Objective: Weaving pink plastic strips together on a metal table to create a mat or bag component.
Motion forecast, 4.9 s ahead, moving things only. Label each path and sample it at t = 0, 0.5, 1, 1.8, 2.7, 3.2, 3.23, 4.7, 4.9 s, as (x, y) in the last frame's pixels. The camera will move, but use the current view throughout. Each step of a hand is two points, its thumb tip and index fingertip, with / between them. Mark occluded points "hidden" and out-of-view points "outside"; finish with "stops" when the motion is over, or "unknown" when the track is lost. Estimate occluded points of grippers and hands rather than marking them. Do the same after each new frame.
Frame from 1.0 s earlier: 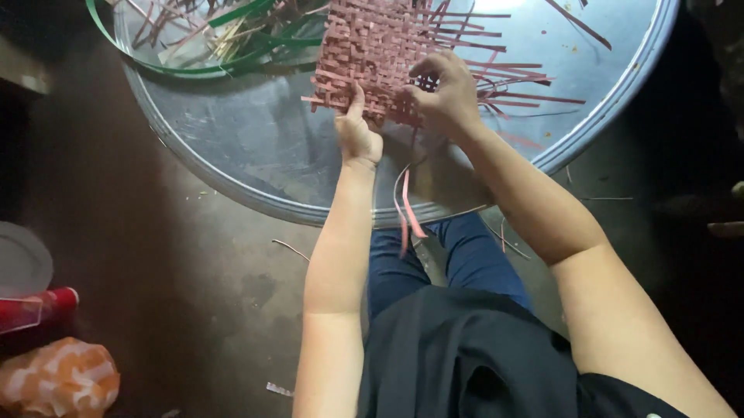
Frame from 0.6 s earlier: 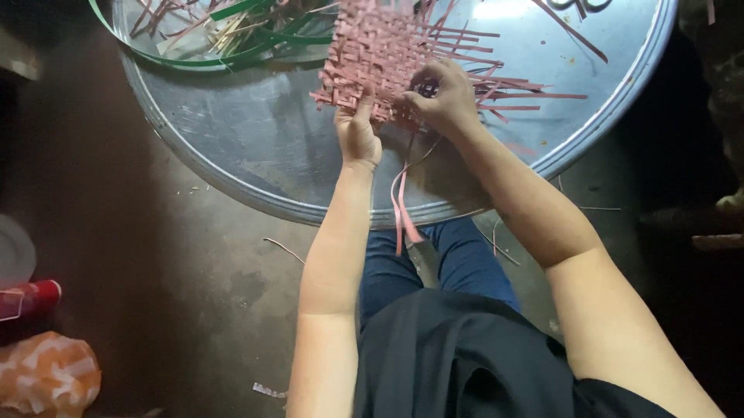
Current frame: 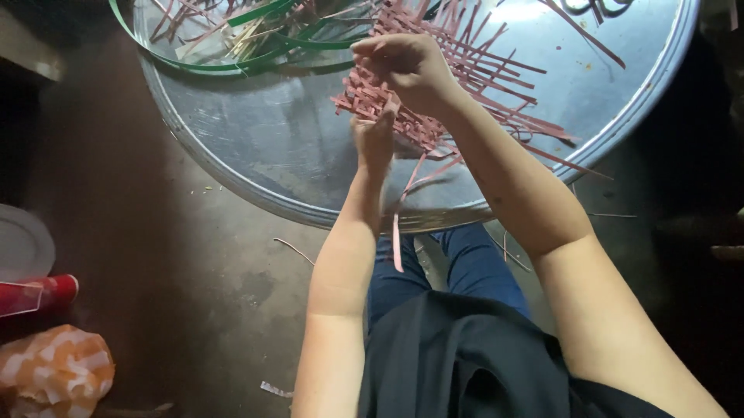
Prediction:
pink woven plastic mat: (413, 87) (417, 98) (432, 94) (421, 44) (424, 34) (414, 31) (415, 32) (427, 39) (427, 38)
left hand: (391, 102)/(393, 102) (365, 96)/(374, 118) (375, 90)/(382, 104) (374, 83)/(375, 77) (389, 92)/(384, 77) (381, 86)/(383, 81) (381, 87)/(382, 81) (386, 89)/(387, 82) (388, 90)/(388, 81)
right hand: (363, 65)/(357, 54) (372, 57)/(372, 50) (375, 55)/(372, 49) (394, 79)/(396, 75) (410, 70)/(403, 73) (404, 80)/(403, 85) (405, 81)/(405, 88) (412, 85)/(406, 88) (420, 86)/(406, 90)

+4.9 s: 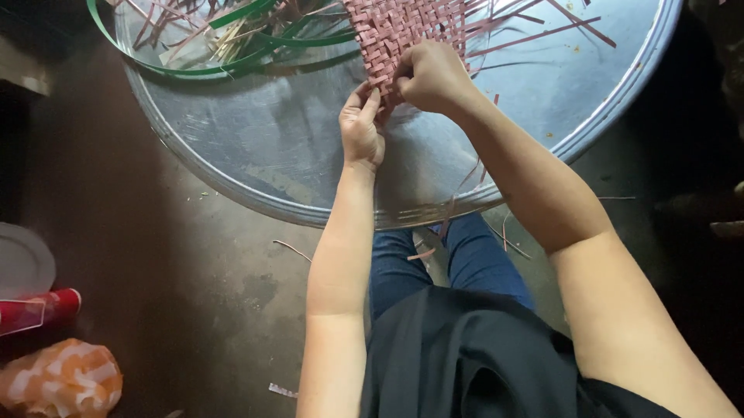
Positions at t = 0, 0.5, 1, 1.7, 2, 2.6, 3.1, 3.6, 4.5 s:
pink woven plastic mat: (412, 35) (411, 33) (414, 33) (410, 33) (407, 33) (396, 24) (406, 48) (404, 71) (428, 75)
left hand: (375, 90)/(375, 80) (383, 95)/(383, 79) (386, 97)/(386, 80) (385, 97)/(382, 80) (384, 97)/(380, 79) (367, 83)/(360, 75) (338, 69)/(344, 61) (333, 69)/(339, 75) (368, 83)/(364, 69)
right hand: (407, 83)/(393, 88) (409, 81)/(401, 88) (413, 84)/(401, 94) (408, 91)/(408, 84) (402, 86)/(403, 89) (388, 86)/(383, 81) (382, 68)/(372, 62) (383, 69)/(390, 82) (385, 76)/(394, 94)

